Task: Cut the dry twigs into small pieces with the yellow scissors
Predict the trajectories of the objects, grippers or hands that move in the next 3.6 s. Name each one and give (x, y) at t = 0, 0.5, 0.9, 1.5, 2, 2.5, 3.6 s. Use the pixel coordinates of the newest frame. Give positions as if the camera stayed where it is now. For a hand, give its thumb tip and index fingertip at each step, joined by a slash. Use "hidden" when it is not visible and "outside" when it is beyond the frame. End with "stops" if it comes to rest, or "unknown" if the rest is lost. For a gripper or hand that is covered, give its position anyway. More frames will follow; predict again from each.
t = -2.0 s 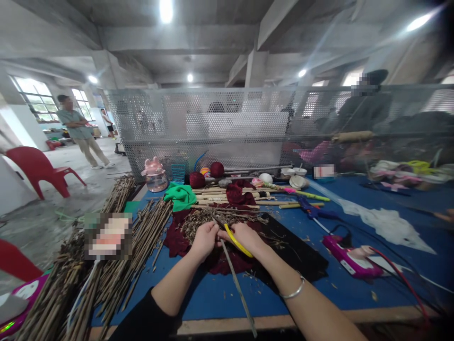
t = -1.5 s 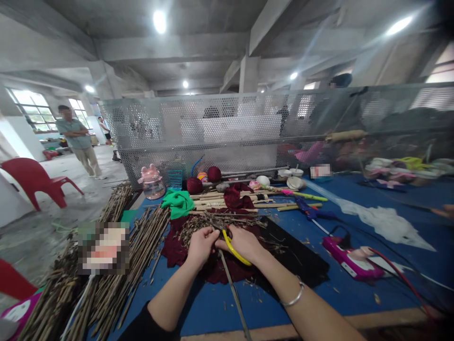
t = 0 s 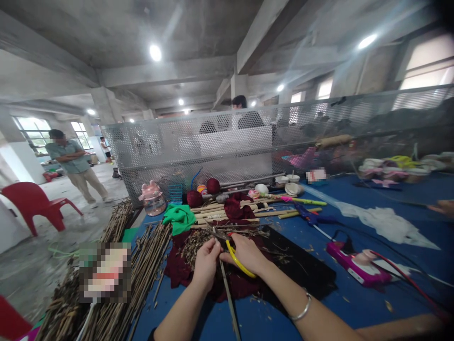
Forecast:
right hand: (222, 255)/(229, 240) (222, 253)/(229, 241) (219, 251)/(229, 250) (218, 250)/(226, 245) (219, 248)/(226, 259) (222, 255)/(226, 249) (223, 254)/(231, 247)

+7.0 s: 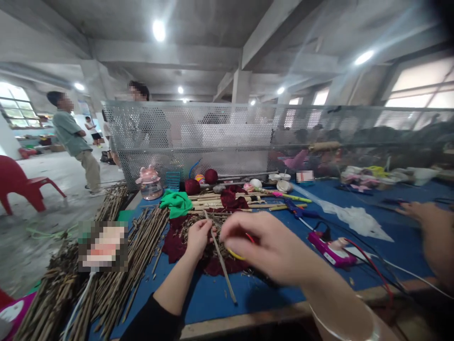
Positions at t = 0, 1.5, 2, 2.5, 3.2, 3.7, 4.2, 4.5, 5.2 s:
dry brown twig: (220, 256) (227, 259) (228, 262) (234, 263) (232, 264) (230, 264) (227, 261) (229, 264) (232, 263)
left hand: (214, 220)/(213, 223) (218, 220)/(220, 222) (223, 223)/(223, 225) (225, 224)/(225, 227) (225, 225)/(224, 232) (222, 225)/(221, 231) (219, 222)/(220, 224) (220, 223)/(222, 226) (226, 228)/(225, 237)

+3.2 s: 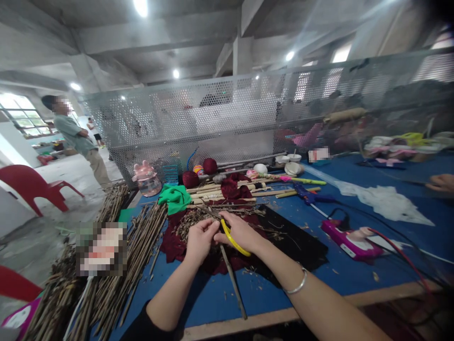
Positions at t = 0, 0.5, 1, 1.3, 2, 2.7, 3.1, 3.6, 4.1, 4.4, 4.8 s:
left hand: (220, 223)/(220, 229) (218, 222)/(218, 227) (214, 218)/(217, 220) (215, 220)/(219, 222) (222, 225)/(223, 234) (219, 222)/(221, 227) (221, 223)/(223, 229) (221, 224)/(223, 232) (220, 223)/(221, 230) (218, 222)/(222, 227) (216, 221)/(221, 226)
right hand: (216, 238)/(218, 214) (215, 231)/(221, 229) (217, 232)/(220, 222) (217, 235)/(218, 217) (217, 238)/(219, 216) (218, 236)/(220, 214) (216, 234)/(218, 216) (216, 235)/(220, 219) (214, 231)/(220, 230) (218, 235)/(219, 215) (217, 235)/(218, 215)

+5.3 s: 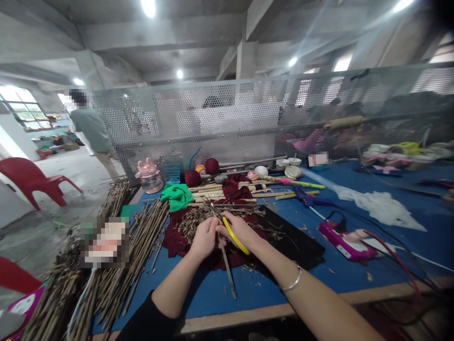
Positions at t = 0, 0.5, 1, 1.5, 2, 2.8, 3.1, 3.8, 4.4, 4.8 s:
dry brown twig: (226, 257) (226, 257) (224, 254) (223, 258) (211, 252) (221, 253) (221, 253) (212, 251) (220, 243) (219, 249)
left hand: (219, 219)/(223, 228) (221, 219)/(225, 227) (221, 218)/(220, 227) (219, 218)/(217, 228) (208, 214)/(214, 223) (215, 216)/(217, 224) (215, 217)/(216, 224) (214, 215)/(219, 222) (220, 218)/(223, 223) (219, 218)/(220, 225)

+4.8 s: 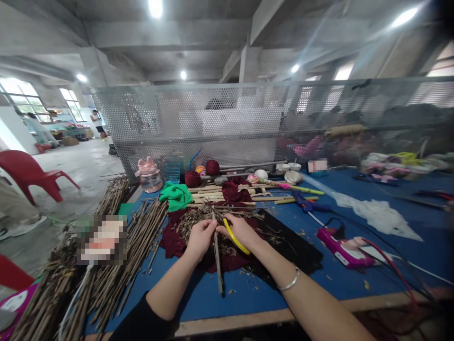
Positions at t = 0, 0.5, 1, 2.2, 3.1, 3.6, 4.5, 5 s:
yellow-handled scissors: (229, 228) (227, 229) (226, 231) (237, 210) (228, 218) stops
dry brown twig: (217, 251) (222, 252) (223, 254) (218, 247) (216, 244) stops
left hand: (218, 220)/(219, 227) (218, 220)/(214, 229) (220, 222)/(218, 231) (217, 218)/(219, 220) stops
right hand: (218, 229)/(221, 220) (217, 233)/(221, 221) (215, 234)/(219, 218) (236, 212)/(239, 204) (224, 220)/(222, 210) stops

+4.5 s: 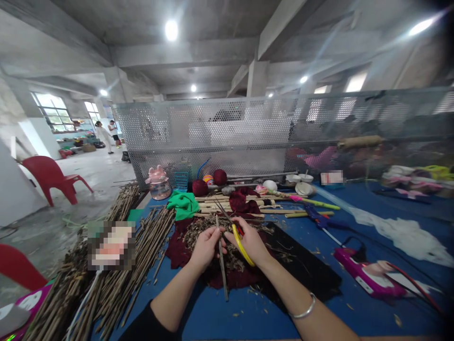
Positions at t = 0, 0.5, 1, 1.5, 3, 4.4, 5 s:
yellow-handled scissors: (236, 233) (236, 234) (232, 240) (232, 240) stops
dry brown twig: (221, 257) (220, 255) (223, 258) (226, 262) (224, 259) (226, 268) (225, 268)
left hand: (222, 228)/(225, 231) (220, 227)/(224, 229) (222, 229)/(226, 235) (225, 231)/(226, 238) (222, 229)/(222, 237) (224, 232)/(221, 242) (226, 232)/(221, 243)
right hand: (231, 234)/(231, 221) (229, 235)/(230, 222) (224, 247)/(225, 226) (220, 247)/(223, 225) (219, 247)/(223, 226) (221, 251)/(225, 238) (222, 250)/(226, 235)

